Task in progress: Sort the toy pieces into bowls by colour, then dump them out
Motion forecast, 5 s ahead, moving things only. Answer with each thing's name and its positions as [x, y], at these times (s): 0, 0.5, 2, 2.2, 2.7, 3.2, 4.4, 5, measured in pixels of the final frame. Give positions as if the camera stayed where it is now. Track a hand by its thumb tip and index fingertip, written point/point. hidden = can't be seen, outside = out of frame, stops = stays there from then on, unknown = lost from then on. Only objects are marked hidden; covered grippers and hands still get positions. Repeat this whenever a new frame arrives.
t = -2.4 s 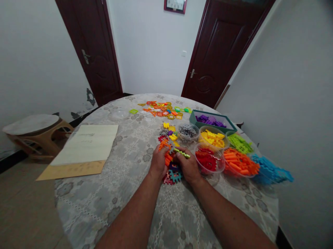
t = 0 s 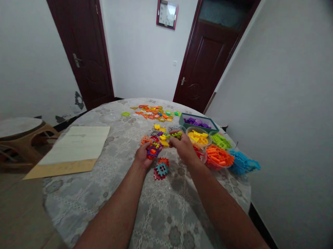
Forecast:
lime green waffle piece: [175, 136] [224, 134] [221, 137] [220, 136] hidden hidden hidden hidden
orange waffle piece: [145, 141] [147, 139] [147, 139] [147, 139] [149, 139] [151, 140] [187, 140] [207, 152]
yellow-green toothed piece: [157, 145] [157, 145] [157, 145] [157, 145] [159, 147] [159, 148] [163, 153] [165, 153]
orange tube piece: [153, 151] [153, 151] [153, 152] [153, 152] [153, 155] [153, 155] [155, 159] [156, 160]
purple waffle piece: [153, 151] [153, 152] [153, 153] [154, 153] [158, 164] [158, 164] hidden hidden
left hand: [152, 143]/[153, 139] [153, 143]/[155, 140] [154, 144]/[155, 140] [154, 144]/[155, 141] [155, 144]/[155, 141] [158, 143]/[157, 141] [166, 147]/[164, 143] [168, 147]/[166, 144]
right hand: [169, 138]/[169, 133] [225, 138]/[222, 139] [222, 143]/[222, 140] [222, 136]/[224, 135] [224, 135]/[219, 132] [169, 152]/[165, 145] [195, 140]/[192, 141] [212, 148]/[208, 148]

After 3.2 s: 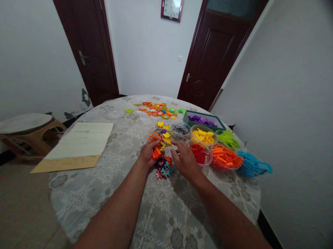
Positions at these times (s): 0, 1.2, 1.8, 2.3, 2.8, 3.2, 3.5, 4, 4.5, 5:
orange waffle piece: [154, 138] [191, 139] [213, 152] [223, 152] hidden hidden hidden hidden hidden hidden
solid orange toothed tile: hidden hidden [172, 138] [172, 138] [172, 138] [172, 138] [176, 142] [190, 142] [229, 154] [230, 151]
grey waffle piece: hidden [161, 141] [163, 142] [162, 142] [161, 142] [165, 143] [166, 146] stops
yellow-green toothed piece: [162, 147] [166, 152] [168, 152] [168, 153] [167, 153] [169, 156] [170, 161] stops
orange tube piece: [156, 154] [158, 158] [159, 158] [159, 158] [160, 158] [161, 161] stops
left hand: [161, 142]/[161, 140] [170, 145]/[167, 141] [171, 146]/[170, 143] [171, 146]/[170, 143] [172, 146]/[170, 143] [175, 148]/[172, 144] [176, 152]/[176, 146] stops
right hand: [172, 151]/[168, 143] [200, 139]/[198, 141] [219, 148]/[214, 148] [236, 140]/[233, 140] [229, 141]/[228, 144] [195, 142]/[192, 137] [179, 143]/[175, 140] [196, 142]/[194, 143] [238, 153]/[234, 151] [207, 150]/[202, 146]

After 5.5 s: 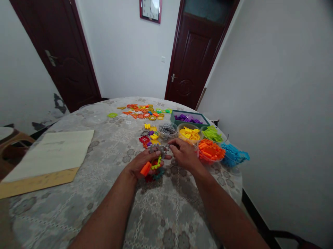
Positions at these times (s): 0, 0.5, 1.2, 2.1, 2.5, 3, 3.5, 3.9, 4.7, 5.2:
grey waffle piece: [163, 148] [169, 129] hidden hidden hidden hidden hidden hidden hidden hidden
yellow-green toothed piece: [157, 164] [154, 159] [156, 163] [149, 153] [182, 132] [205, 133] [211, 133] hidden hidden hidden
orange tube piece: [146, 169] [146, 164] [148, 167] [145, 159] [147, 158] [150, 156] [151, 154] [181, 134] [193, 137] [193, 137]
small orange toy piece: hidden hidden hidden hidden [154, 152] [155, 152] [154, 154] [153, 156] [153, 157] [206, 141]
left hand: [161, 153]/[165, 149] [158, 149]/[161, 146] [162, 153]/[163, 151] [150, 144]/[153, 144] [148, 144]/[153, 144] [147, 143]/[151, 143] [148, 143]/[152, 144] [144, 142]/[150, 143] [147, 140]/[157, 143] [143, 141]/[151, 142]
right hand: [172, 146]/[168, 145] [178, 127]/[175, 126] [159, 144]/[158, 145] [155, 155]/[149, 152] [187, 135]/[183, 133] [207, 127]/[206, 125] [148, 165]/[145, 162] [181, 138]/[178, 134] [154, 162]/[151, 162] [210, 137]/[208, 134]

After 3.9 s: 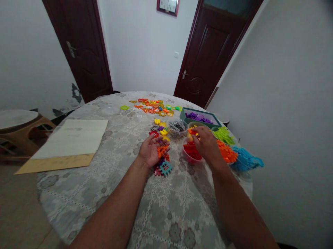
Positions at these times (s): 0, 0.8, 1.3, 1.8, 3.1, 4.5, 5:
orange tube piece: [193, 132] [203, 136] stops
small orange toy piece: [162, 150] [163, 152] [219, 142] [216, 146] hidden hidden hidden
yellow toy piece: [163, 133] [163, 133] [163, 133] [163, 133] [163, 133] [154, 147] [153, 150]
left hand: [155, 135]/[161, 138] [158, 134]/[168, 138] [154, 135]/[161, 137] [156, 136]/[162, 137] [150, 138]/[148, 134] [156, 154]/[151, 148] [155, 154]/[153, 147]
right hand: [193, 135]/[189, 131] [164, 157]/[160, 156] [224, 137]/[221, 134] [222, 137]/[222, 138] [156, 176]/[160, 156] [156, 173]/[161, 159] [160, 163]/[164, 158]

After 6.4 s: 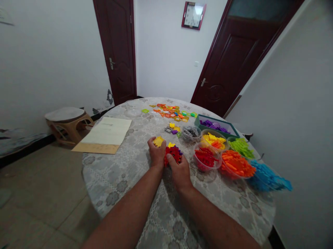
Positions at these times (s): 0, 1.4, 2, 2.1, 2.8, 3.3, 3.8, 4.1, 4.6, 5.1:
purple waffle piece: [178, 153] [174, 149] [173, 149] [171, 152] [186, 140] [195, 144] [207, 124] hidden hidden hidden
light blue waffle piece: hidden hidden hidden hidden [178, 154] [178, 152] [178, 153] [179, 152] [237, 150] [270, 168]
bunch of red and orange toothed tiles: [172, 154] [171, 152] [171, 153] [170, 154] [165, 152] [166, 150] [166, 150] [166, 150] [168, 150] [169, 150]
yellow toy piece: [158, 141] [168, 144] [170, 144] [170, 145] [166, 143] [167, 141] [168, 141] [169, 141] [171, 141] [172, 141]
left hand: [163, 141]/[154, 137] [166, 143]/[169, 144] [167, 145]/[176, 145] [168, 145]/[176, 145] [160, 141]/[171, 140] [160, 139]/[171, 140] [161, 139]/[173, 139] [162, 139]/[173, 139] [164, 139]/[171, 139] [165, 139]/[172, 139]
right hand: [169, 154]/[171, 153] [172, 153]/[173, 145] [169, 157]/[174, 143] [169, 156]/[174, 144] [188, 145]/[189, 141] [196, 144]/[194, 143] [189, 144]/[189, 139] [178, 159]/[178, 153] [236, 154]/[232, 151] [276, 167]/[273, 164]

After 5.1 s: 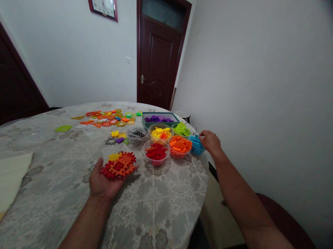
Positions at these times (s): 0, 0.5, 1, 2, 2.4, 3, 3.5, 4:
light blue waffle piece: [198, 140] [192, 145] hidden hidden hidden hidden hidden hidden
orange lattice waffle piece: [121, 165] [124, 167] [122, 167] [155, 152] stops
bunch of red and orange toothed tiles: [114, 169] [116, 170] [115, 172] [123, 169] [122, 170] [123, 170] [119, 171] [117, 173]
left hand: [103, 159]/[116, 153] [104, 159]/[121, 154] [109, 160]/[122, 155] stops
right hand: [201, 137]/[200, 136] [164, 156]/[162, 153] [122, 179]/[121, 173] [160, 148]/[158, 143] [132, 177]/[129, 168] [132, 174]/[126, 173] stops

